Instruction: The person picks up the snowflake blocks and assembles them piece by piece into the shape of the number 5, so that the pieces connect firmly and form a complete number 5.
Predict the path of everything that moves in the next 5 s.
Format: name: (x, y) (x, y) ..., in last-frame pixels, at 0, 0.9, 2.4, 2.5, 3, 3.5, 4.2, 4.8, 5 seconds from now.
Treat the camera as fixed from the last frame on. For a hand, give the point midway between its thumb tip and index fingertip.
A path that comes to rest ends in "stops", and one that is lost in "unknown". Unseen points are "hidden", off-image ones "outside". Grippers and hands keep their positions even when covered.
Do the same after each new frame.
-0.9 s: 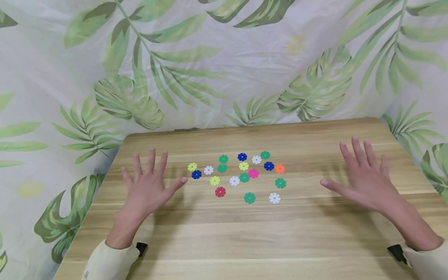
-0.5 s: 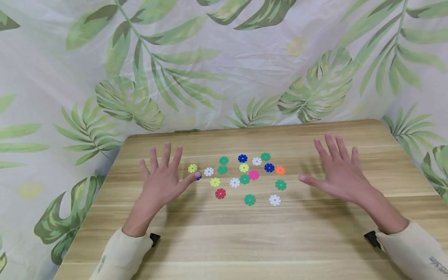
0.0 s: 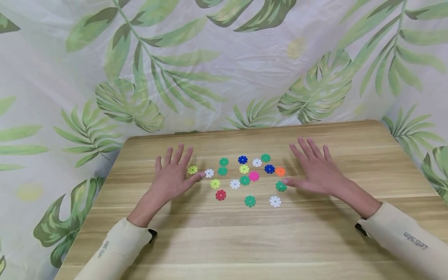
orange snowflake block: (281, 172) (281, 172) (280, 171) (280, 171) (283, 165) (285, 150) (280, 144) (271, 141) (266, 144)
yellow snowflake block: (193, 170) (193, 170) (192, 169) (192, 169) (193, 164) (208, 153) (236, 147) (242, 143) (244, 144)
left hand: (190, 160) (187, 162) (186, 168) (186, 168) (188, 163) (202, 152) (228, 145) (234, 141) (235, 142)
right hand: (278, 161) (271, 165) (269, 169) (270, 169) (273, 165) (276, 151) (269, 145) (260, 143) (256, 146)

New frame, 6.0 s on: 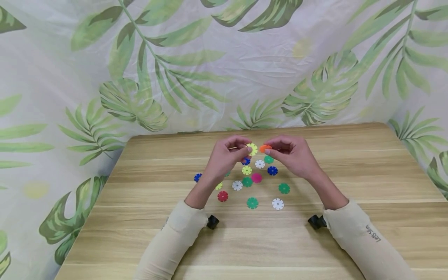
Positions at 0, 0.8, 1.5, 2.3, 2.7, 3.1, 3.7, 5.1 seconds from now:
orange snowflake block: (265, 149) (264, 149) (263, 151) (265, 149) (267, 148) (268, 148) (269, 150) (274, 146)
yellow snowflake block: (252, 149) (254, 150) (254, 152) (256, 151) (257, 149) (257, 149) (258, 152) (262, 148)
left hand: (243, 146) (244, 147) (244, 148) (246, 149) (245, 147) (245, 147) (247, 149) (216, 153)

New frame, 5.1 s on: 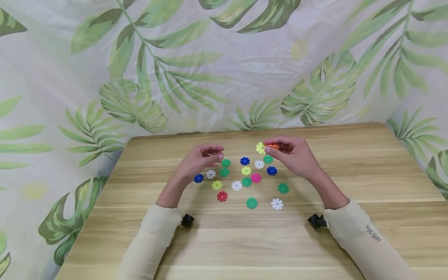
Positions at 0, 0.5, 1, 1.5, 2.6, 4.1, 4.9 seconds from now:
blue snowflake block: (199, 178) (199, 178) (199, 178) (198, 178) (223, 150) (248, 145) (250, 146)
left hand: (215, 154) (196, 168) (193, 175) (193, 176) (216, 151) (241, 146) (241, 147)

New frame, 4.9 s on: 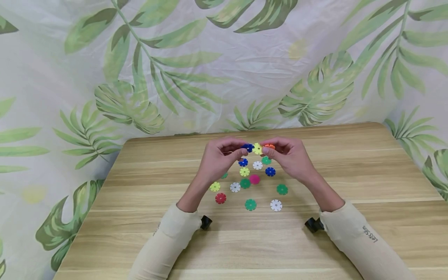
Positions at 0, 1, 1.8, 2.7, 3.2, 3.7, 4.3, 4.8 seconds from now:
orange snowflake block: (270, 146) (268, 148) (271, 147) (281, 148) stops
yellow snowflake block: (258, 149) (257, 152) (259, 149) (271, 147) hidden hidden hidden hidden
blue snowflake block: (249, 148) (249, 150) (251, 148) (259, 149) stops
left hand: (239, 149) (241, 150) (241, 149) (237, 146) (220, 158) (206, 167) (202, 171) (203, 175)

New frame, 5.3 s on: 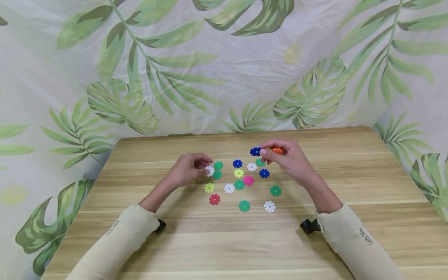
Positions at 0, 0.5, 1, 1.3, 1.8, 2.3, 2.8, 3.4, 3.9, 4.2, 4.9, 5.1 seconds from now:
white snowflake block: (209, 170) (220, 156) (232, 152) (238, 150) (240, 153) (242, 154) (242, 153) (245, 152) stops
left hand: (202, 167) (213, 154) (224, 149) (230, 148) (230, 150) (233, 151) (233, 150) (234, 149) (237, 152) (231, 150) (211, 162) (206, 169)

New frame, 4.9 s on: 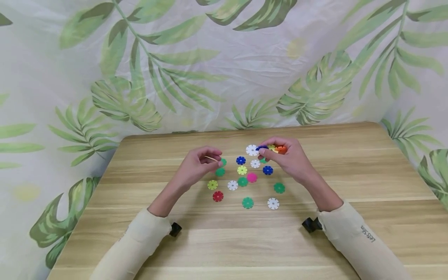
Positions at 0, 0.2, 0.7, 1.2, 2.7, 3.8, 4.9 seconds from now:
yellow snowflake block: (213, 185) (213, 185) (213, 185) (213, 185) (219, 163) (237, 148) (241, 150)
left hand: (214, 159) (209, 166) (209, 177) (207, 181) (213, 164) (228, 147) (232, 150)

